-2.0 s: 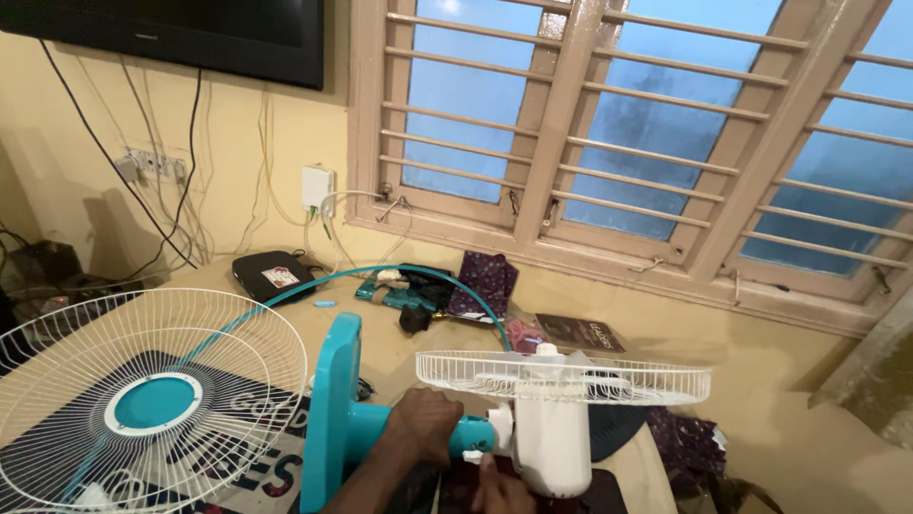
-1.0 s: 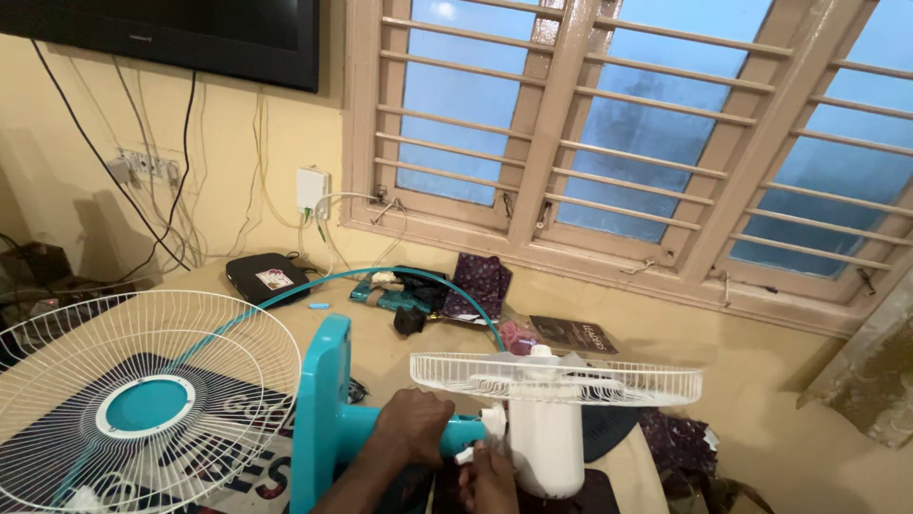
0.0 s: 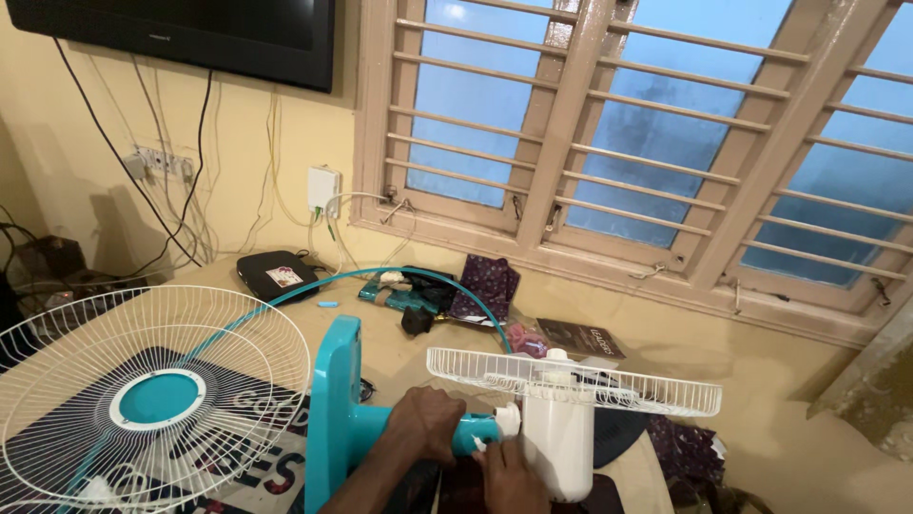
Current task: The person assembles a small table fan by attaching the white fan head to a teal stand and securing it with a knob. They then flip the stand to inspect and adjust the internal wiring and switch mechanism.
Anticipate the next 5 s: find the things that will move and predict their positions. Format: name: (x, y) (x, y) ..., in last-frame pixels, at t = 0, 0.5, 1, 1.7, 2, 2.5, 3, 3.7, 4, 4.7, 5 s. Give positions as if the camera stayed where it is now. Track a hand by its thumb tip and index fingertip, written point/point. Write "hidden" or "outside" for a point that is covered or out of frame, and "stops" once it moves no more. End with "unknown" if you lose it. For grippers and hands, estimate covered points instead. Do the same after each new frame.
teal and white table fan: (475, 430) (471, 431) (465, 433) (462, 436) (455, 431) (450, 434) (455, 435) (456, 433) (460, 435) (456, 433) (455, 429)
left hand: (444, 461)/(442, 429) (447, 461)/(443, 427) (437, 459)/(441, 426) (451, 465)/(453, 418) (461, 481)/(452, 450) (399, 435)/(401, 427) (401, 426)/(408, 418) (401, 420)/(408, 415) (407, 418)/(418, 412) (397, 416)/(409, 411) (398, 417)/(412, 414)
right hand: (475, 455)/(490, 449) (489, 449)/(463, 462) (473, 484)/(481, 424) (472, 456)/(478, 402) (484, 449)/(477, 398) (468, 454)/(476, 395) (466, 477)/(487, 417) (464, 452)/(475, 450) (480, 447)/(461, 459) (473, 463)/(489, 433) (469, 464)/(479, 432)

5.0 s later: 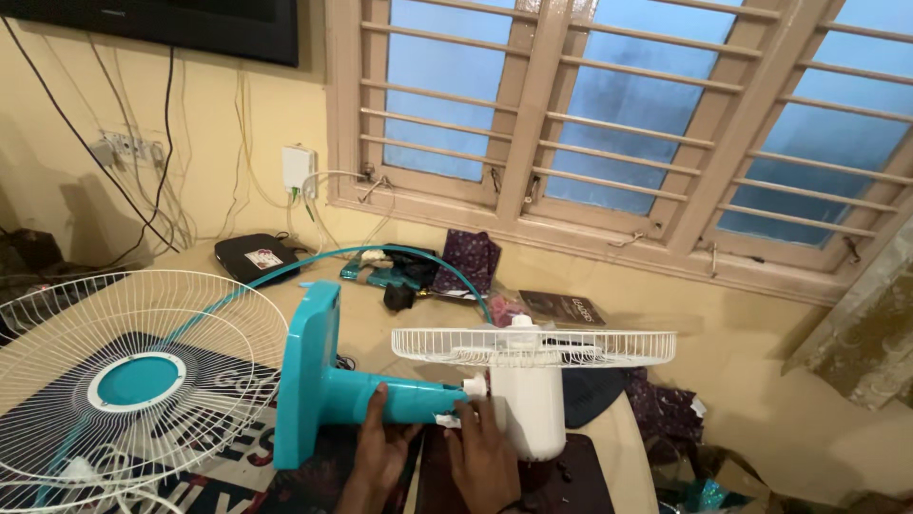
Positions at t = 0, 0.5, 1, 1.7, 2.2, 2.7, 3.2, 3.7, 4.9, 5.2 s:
right hand: (447, 432)/(457, 400) (443, 425)/(453, 408) (440, 422)/(455, 407) (459, 409)/(436, 422) (442, 427)/(464, 400) (441, 424)/(461, 409) (443, 415)/(459, 414) (458, 413)/(438, 420) (454, 408)/(456, 418) (460, 422)/(446, 425)

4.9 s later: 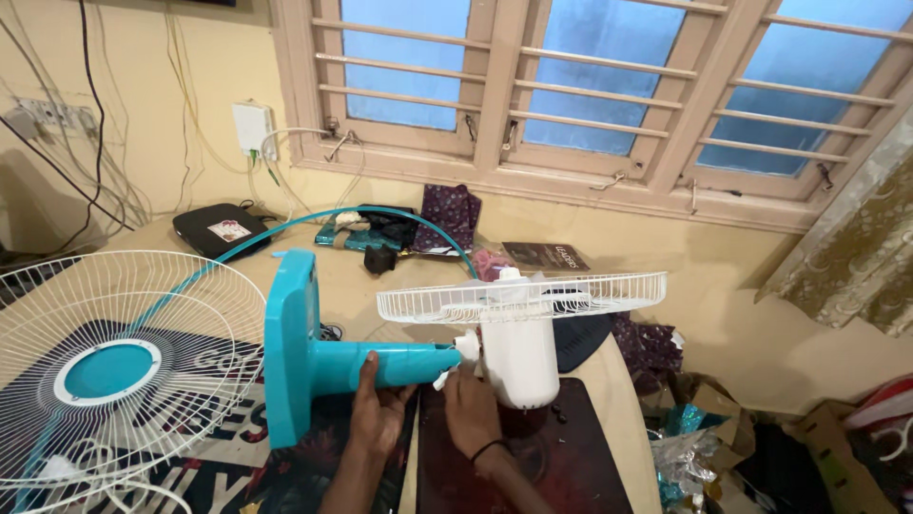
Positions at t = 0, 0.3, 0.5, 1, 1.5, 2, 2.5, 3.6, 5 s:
right hand: (446, 369)/(449, 379) (452, 381)/(439, 386) (456, 384)/(440, 397) (432, 399)/(444, 369) (435, 376)/(449, 383) (453, 376)/(429, 388) (426, 385)/(448, 373) (441, 381)/(458, 379) (454, 368)/(438, 391)

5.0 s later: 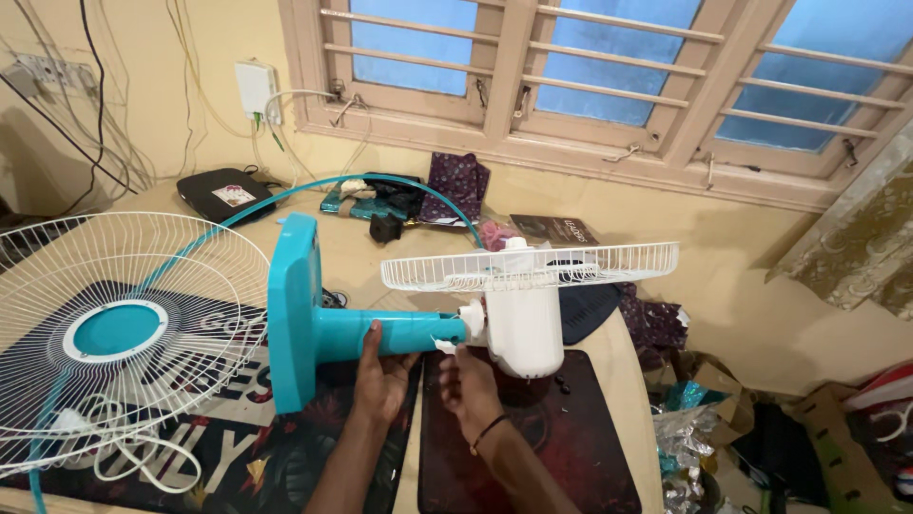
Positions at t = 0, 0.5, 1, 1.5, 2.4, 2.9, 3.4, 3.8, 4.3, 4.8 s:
right hand: (461, 342)/(445, 364) (440, 344)/(455, 342) (443, 340)/(458, 349) (458, 347)/(446, 361) (437, 343)/(457, 344) (447, 330)/(449, 343) (460, 340)/(448, 353) (441, 363)/(460, 337) (448, 352)/(464, 346) (434, 359)/(460, 346)

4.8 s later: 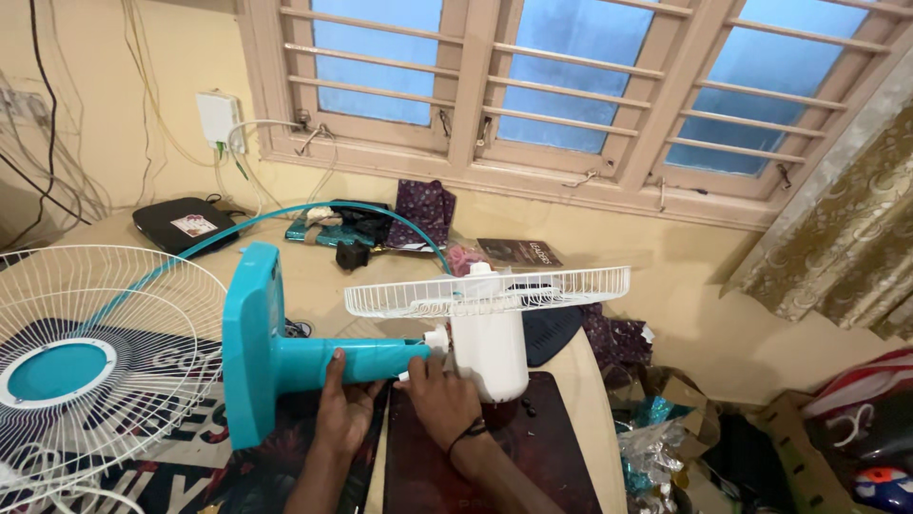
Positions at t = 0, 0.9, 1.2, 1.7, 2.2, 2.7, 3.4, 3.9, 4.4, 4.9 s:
small white locking knob: (404, 377) (409, 366) stops
right hand: (398, 386)/(424, 371) (403, 367)/(423, 374) (392, 381)/(422, 374) (403, 364)/(417, 379) (408, 358)/(417, 375) (405, 366)/(416, 381) (404, 365)/(413, 389) (405, 365)/(412, 393) (409, 362)/(410, 395) (399, 364)/(420, 389)

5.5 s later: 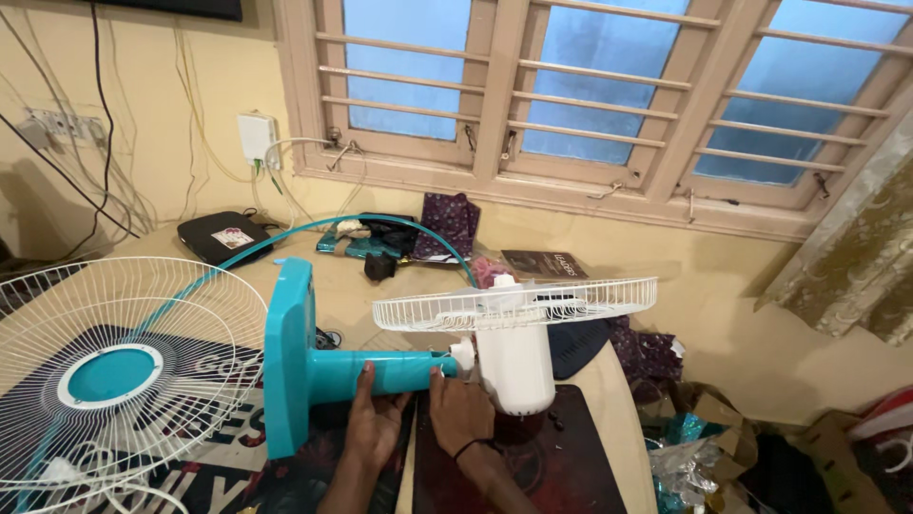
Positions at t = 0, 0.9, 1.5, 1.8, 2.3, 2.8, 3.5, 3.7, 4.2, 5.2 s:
small white locking knob: (439, 371) (441, 369) (443, 370) (444, 370) (448, 371) (433, 390) (439, 384) stops
left hand: (367, 368)/(380, 360) (367, 365)/(381, 355) (367, 364)/(384, 353) (367, 363)/(382, 354) (367, 366)/(380, 357) (362, 367)/(381, 360) (366, 370)/(380, 361) (371, 377)/(378, 373) (407, 382)/(400, 383) (422, 390)/(386, 368)
right hand: (435, 370)/(445, 401) (434, 370)/(444, 398) (437, 366)/(441, 396) (439, 364)/(441, 392) (442, 364)/(440, 394) (438, 372)/(440, 399) (507, 363)/(525, 348) (492, 373)/(539, 341) (492, 383)/(562, 371) (490, 385)/(551, 356)

